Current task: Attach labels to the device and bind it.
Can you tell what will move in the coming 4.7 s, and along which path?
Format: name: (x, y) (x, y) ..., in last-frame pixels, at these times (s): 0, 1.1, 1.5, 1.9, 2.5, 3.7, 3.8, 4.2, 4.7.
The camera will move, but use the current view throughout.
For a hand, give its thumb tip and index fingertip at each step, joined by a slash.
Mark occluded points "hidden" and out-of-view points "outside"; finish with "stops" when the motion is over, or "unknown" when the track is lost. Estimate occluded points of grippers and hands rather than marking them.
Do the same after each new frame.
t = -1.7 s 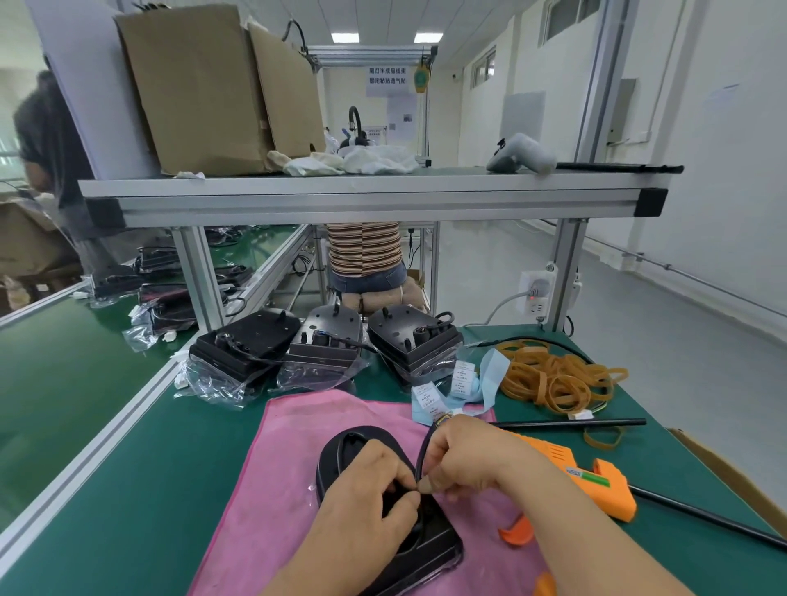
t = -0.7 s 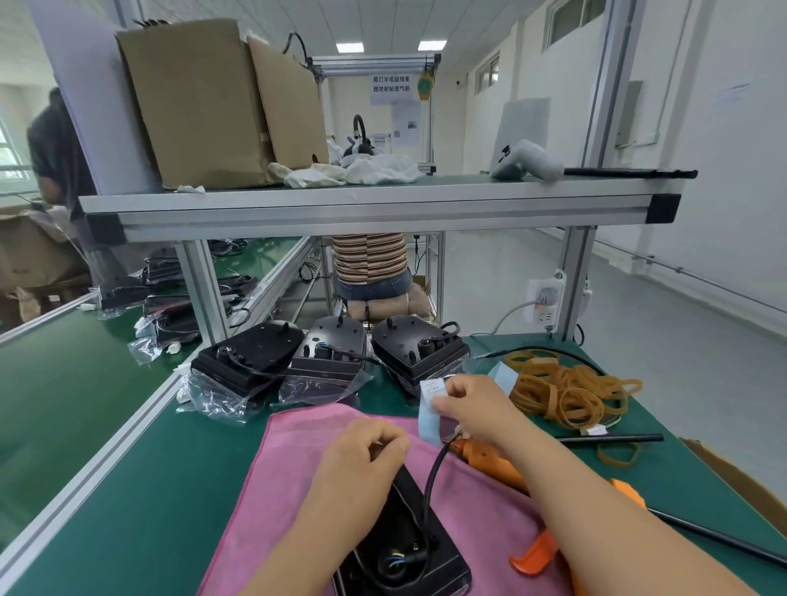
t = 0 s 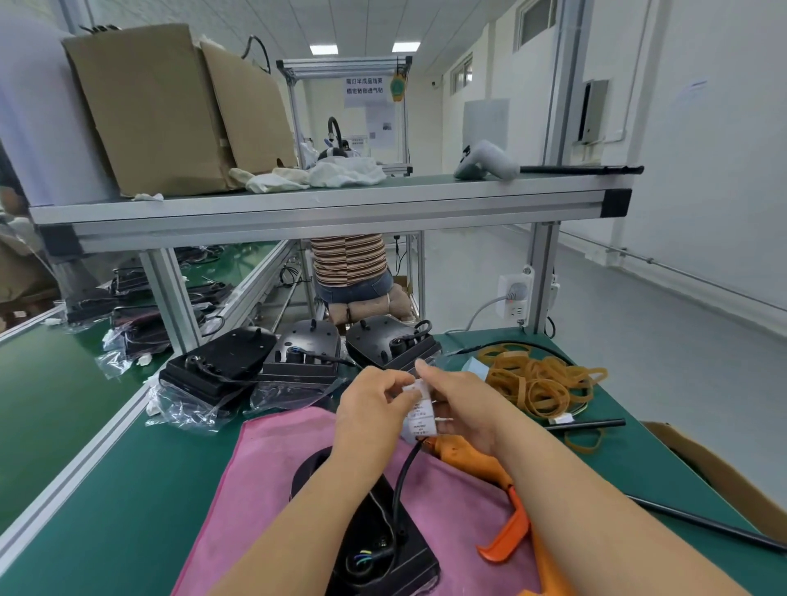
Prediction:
light blue label strip: (421, 412) (416, 409) (403, 406) stops
small white label: (414, 391) (385, 399) (363, 413) (355, 386) (335, 490) (338, 496) (339, 495) (340, 495) (349, 489)
left hand: (416, 388)/(419, 381) (375, 397)/(380, 392) (350, 405)/(370, 365) (347, 384)/(355, 405) (337, 481)/(328, 484) (347, 473)/(300, 474) (346, 472)/(299, 475) (347, 474)/(316, 483) (356, 481)/(337, 485)
right hand: (410, 369)/(400, 391) (435, 364)/(425, 351) (378, 413)/(360, 400) (352, 398)/(358, 386) (365, 465)/(359, 458) (347, 478)/(352, 462) (380, 438)/(385, 437) (390, 442)/(417, 463) (455, 408)/(466, 425)

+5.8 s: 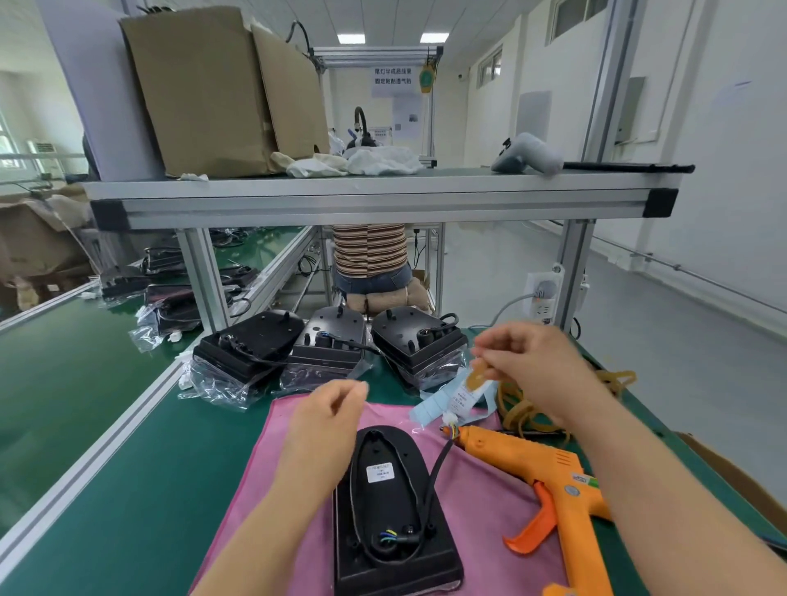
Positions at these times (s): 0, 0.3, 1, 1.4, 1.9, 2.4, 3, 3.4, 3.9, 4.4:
black and red tail light with cable: (391, 507) (391, 507) (388, 509) (386, 493) (374, 482) (376, 482) (382, 484) (381, 486) (380, 493) (394, 493)
small white label: (380, 472) (380, 472) (380, 472) (377, 463) (371, 460) (375, 464) (381, 463) (381, 462) (381, 467) (396, 473)
tan rubber band: (476, 375) (424, 405) (313, 469) (299, 446) (274, 405) (307, 412) (353, 409) (353, 409) (353, 398) (375, 408)
left hand: (364, 383)/(375, 394) (407, 419)/(413, 425) (312, 459)/(329, 459) (308, 410)/(322, 431) (288, 405)/(316, 369) (346, 427)/(340, 389) (380, 443)/(381, 399) (380, 436)/(372, 384) (383, 448)/(368, 420) (398, 449)/(405, 403)
right hand: (485, 356)/(476, 345) (393, 403)/(393, 356) (382, 455)/(395, 454) (390, 444)/(381, 413) (389, 446)/(369, 385) (392, 452)/(366, 385) (400, 451)/(374, 387) (433, 359)/(461, 340) (339, 418)/(355, 396) (394, 373)/(389, 381)

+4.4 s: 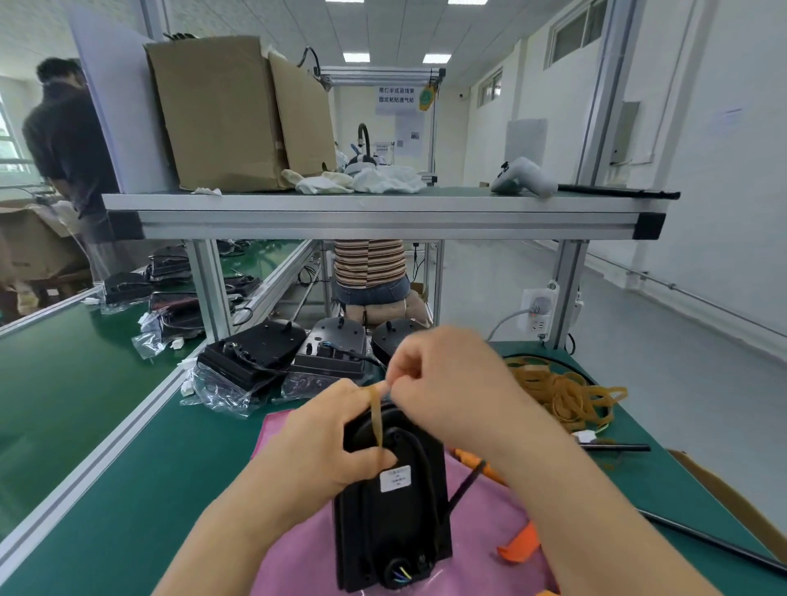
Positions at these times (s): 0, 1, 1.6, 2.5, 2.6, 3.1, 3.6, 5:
black and red tail light with cable: (393, 495) (388, 503) (396, 498) (393, 496) (392, 495) (390, 495) (391, 487) (372, 488)
tan rubber band: (376, 415) hidden (424, 445) (383, 460) (382, 457) (380, 459) (392, 440) (371, 565)
left hand: (397, 455)/(405, 411) (391, 454)/(392, 421) (396, 456)/(414, 399) (317, 380)/(356, 387) (322, 389)/(359, 388) (338, 444)/(347, 442) (317, 422)/(340, 413) (366, 443)/(360, 468)
right hand: (395, 382)/(390, 390) (365, 382)/(373, 383) (467, 399)/(445, 407) (398, 418)/(391, 391) (392, 423)/(386, 404) (400, 425)/(387, 406) (413, 399)/(396, 392) (518, 422)/(503, 416)

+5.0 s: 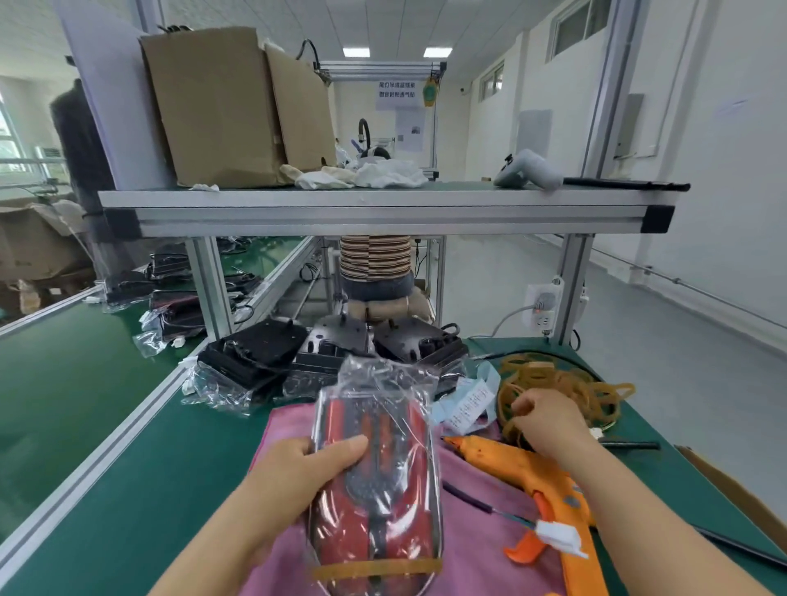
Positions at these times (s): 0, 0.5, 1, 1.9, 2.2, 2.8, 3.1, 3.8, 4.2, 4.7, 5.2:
black and red tail light with cable: (375, 489) (378, 508) (377, 489) (377, 499) (377, 499) (375, 491) (374, 485) (380, 485) (386, 505) (389, 509) (398, 501)
tan rubber band: (375, 568) (383, 562) (380, 519) (378, 519) (378, 519) (377, 521) (382, 554) (401, 572) (406, 575) (408, 576) (411, 585)
tan rubber band: hidden hidden (497, 369) (368, 445) (343, 441) (322, 440) (305, 425) (331, 423) (345, 404) (382, 422) (419, 441)
left hand: (368, 443)/(363, 468) (372, 467)/(365, 498) (369, 440)/(359, 471) (340, 395)/(355, 421) (347, 451)/(363, 423) (336, 420)/(329, 458) (322, 400)/(338, 421) (361, 445)/(370, 393) (357, 457)/(378, 397) (380, 471)/(392, 384) (386, 471)/(416, 398)
right hand: (524, 420)/(508, 414) (529, 412)/(516, 410) (506, 350)/(500, 348) (350, 417)/(354, 414) (350, 409)/(349, 408) (380, 422)/(400, 421) (384, 416)/(392, 398) (401, 370)/(396, 367) (319, 432)/(356, 424) (373, 424)/(371, 378) (471, 385)/(444, 388)

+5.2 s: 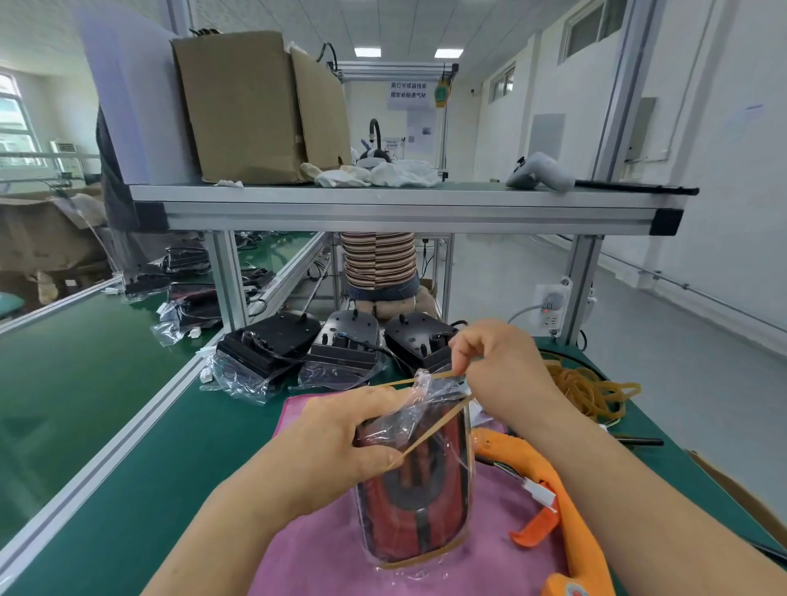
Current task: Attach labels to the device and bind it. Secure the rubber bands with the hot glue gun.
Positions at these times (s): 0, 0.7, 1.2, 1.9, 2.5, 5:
black and red tail light with cable: (413, 479) (408, 481) (406, 471) (403, 449) (396, 420) (394, 457)
tan rubber band: (424, 555) (420, 556) (429, 544) (428, 518) hidden (386, 411)
tan rubber band: (433, 425) (424, 461) (412, 442) (401, 444) hidden (389, 462)
orange hot glue gun: (541, 477) (541, 477) (541, 477) (541, 477) (541, 477) (525, 431)
left hand: (401, 452)/(431, 385) (393, 456)/(414, 387) (377, 422)/(370, 391) (378, 442)/(378, 390) (367, 462)/(371, 396) (392, 509)/(384, 451)
right hand: (482, 376)/(457, 377) (467, 450)/(447, 462) (442, 436)/(411, 416) (421, 432)/(409, 398) (406, 436)/(405, 383) (513, 502)/(508, 454)

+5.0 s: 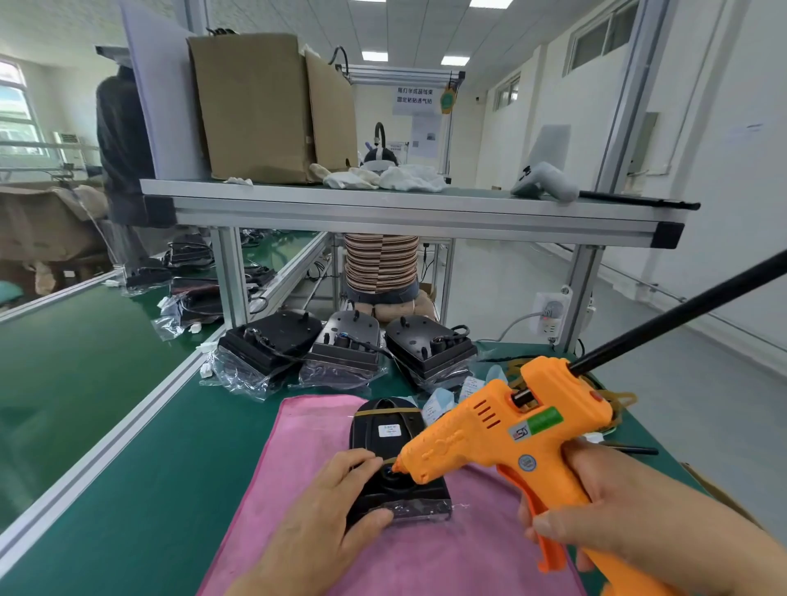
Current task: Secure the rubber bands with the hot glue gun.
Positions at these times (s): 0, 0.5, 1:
right hand: (513, 503)/(509, 456) (520, 518)/(515, 472) (528, 522)/(521, 465)

